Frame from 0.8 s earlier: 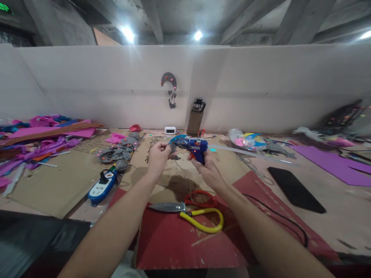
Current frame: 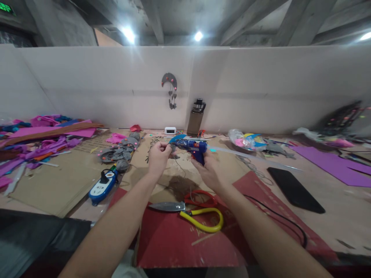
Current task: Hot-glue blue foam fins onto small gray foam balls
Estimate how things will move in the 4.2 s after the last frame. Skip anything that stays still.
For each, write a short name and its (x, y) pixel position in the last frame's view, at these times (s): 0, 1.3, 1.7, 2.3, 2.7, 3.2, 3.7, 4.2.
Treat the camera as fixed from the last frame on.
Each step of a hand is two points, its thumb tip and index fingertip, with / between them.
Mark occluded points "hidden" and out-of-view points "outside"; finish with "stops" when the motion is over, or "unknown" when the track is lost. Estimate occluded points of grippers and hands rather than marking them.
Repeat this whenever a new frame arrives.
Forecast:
gray foam piece with blue fin and string: (175, 142) (172, 139) (171, 138) (181, 145) (184, 145) (189, 147) stops
blue hot glue gun: (195, 147) (199, 146) (200, 146) (208, 163) hidden hidden hidden hidden
left hand: (172, 144)/(170, 146) (168, 142)/(166, 144) (167, 140)/(164, 143) (177, 150)/(178, 147) (180, 148)/(178, 147) (185, 148)/(182, 150) (182, 146)/(177, 149) (183, 146)/(178, 149)
right hand: (192, 158)/(192, 151) (195, 156)/(195, 152) (196, 156)/(197, 154) (179, 158)/(185, 151) (187, 153)/(186, 154) (191, 149)/(193, 155) (190, 150)/(191, 155) (195, 148)/(193, 151)

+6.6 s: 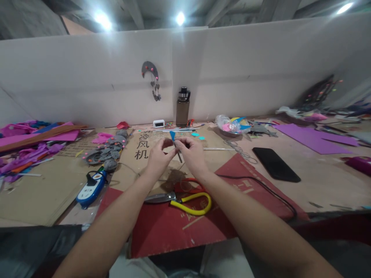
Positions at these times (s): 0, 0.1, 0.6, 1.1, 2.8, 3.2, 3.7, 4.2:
gray foam piece with blue fin and string: (173, 140) (169, 143) (167, 141) (169, 141) (156, 134) stops
blue hot glue gun: hidden hidden hidden hidden (191, 150) (195, 132) (184, 137) (182, 139)
left hand: (178, 148)/(175, 143) (175, 146)/(175, 144) (172, 142)/(169, 142) (172, 143)/(165, 143) (156, 136)/(154, 136) (154, 137)/(152, 138) (159, 138)/(157, 140) (160, 138)/(158, 140)
right hand: (177, 141)/(175, 142) (174, 143)/(171, 145) (176, 145)/(179, 141) (180, 142)/(182, 138) (192, 156)/(194, 156) (192, 144)/(193, 140) (178, 148)/(177, 147) (177, 151)/(178, 147)

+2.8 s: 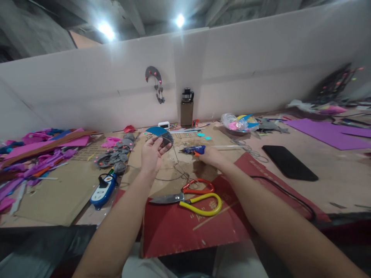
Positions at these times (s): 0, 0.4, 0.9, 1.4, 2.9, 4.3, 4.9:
gray foam piece with blue fin and string: (162, 136) (162, 137) (163, 137) (163, 137) (161, 136) (171, 138) (173, 140)
blue hot glue gun: (197, 151) (201, 132) (190, 138) (187, 140) (191, 137) (210, 149) (210, 149)
left hand: (162, 138)/(160, 138) (160, 139)/(158, 140) (165, 139)/(163, 142) (166, 139)/(164, 142) (162, 138)/(160, 140) (171, 141)/(171, 141) (172, 144)/(172, 143)
right hand: (199, 157)/(201, 156) (198, 145)/(199, 140) (184, 149)/(183, 148) (184, 151)/(184, 148) (187, 148)/(186, 146) (175, 147)/(180, 141) (180, 148)/(182, 149)

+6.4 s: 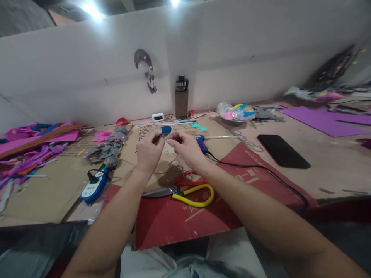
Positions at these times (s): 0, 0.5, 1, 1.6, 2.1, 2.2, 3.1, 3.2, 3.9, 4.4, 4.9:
right hand: (168, 140)/(169, 140) (175, 137)/(176, 139) (175, 136)/(177, 138) (179, 134)/(181, 136) (179, 134)/(177, 135) (178, 134)/(178, 135) (177, 135)/(180, 137) (177, 134)/(180, 136) (177, 135)/(179, 135) (176, 135)/(179, 137) (178, 134)/(182, 136)

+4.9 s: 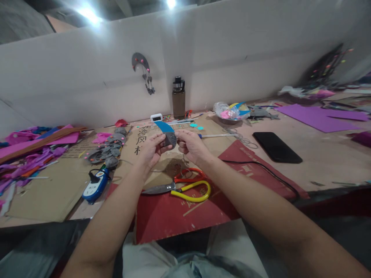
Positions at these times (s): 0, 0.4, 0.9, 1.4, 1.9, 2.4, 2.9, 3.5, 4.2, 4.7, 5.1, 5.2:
gray foam piece with blue fin and string: (168, 134) (169, 135) (168, 135) (168, 134) (170, 133) (160, 129) (160, 129) (164, 128) (163, 129) (161, 125) (154, 122) (152, 122)
left hand: (167, 136)/(166, 135) (171, 138)/(166, 137) (174, 139)/(166, 135) (172, 138)/(167, 134) (169, 136)/(167, 136) (157, 133)/(156, 133) (159, 134)/(158, 132) (162, 134)/(161, 130) (160, 132)/(160, 131) (158, 135)/(157, 132) (150, 133)/(150, 130) (149, 133)/(148, 130)
right hand: (175, 133)/(179, 135) (175, 134)/(181, 137) (172, 136)/(172, 135) (171, 136)/(175, 140) (169, 139)/(172, 142) (176, 137)/(177, 144) (169, 142)/(172, 140) (170, 139)/(165, 135) (170, 139)/(163, 137) (165, 147)/(159, 148) (190, 123)/(191, 128) (193, 128)/(197, 128)

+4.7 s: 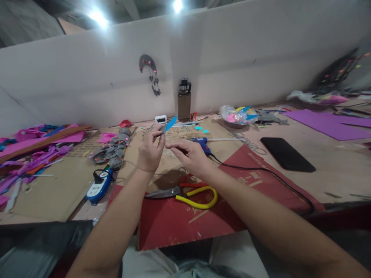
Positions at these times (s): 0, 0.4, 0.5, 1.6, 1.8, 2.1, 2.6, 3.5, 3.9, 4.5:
gray foam piece with blue fin and string: (168, 127) (161, 124) (159, 124) (153, 122) (152, 122) (154, 122) (152, 121) (154, 124) (156, 122) (169, 126)
blue hot glue gun: (201, 143) (201, 143) (201, 143) (185, 126) (183, 128) (182, 129) (182, 129) (190, 136) (192, 138) (202, 144)
left hand: (165, 137)/(163, 134) (157, 134)/(156, 132) (156, 135)/(155, 131) (150, 133)/(150, 130) (150, 133)/(151, 130) (153, 133)/(153, 131) (149, 131)/(149, 130) (149, 128)/(147, 130) (153, 132)/(151, 129) (165, 136)/(165, 131)
right hand: (172, 149)/(165, 150) (198, 126)/(199, 131) (199, 131)/(204, 131) (183, 141)/(182, 133) (182, 144)/(179, 138) stops

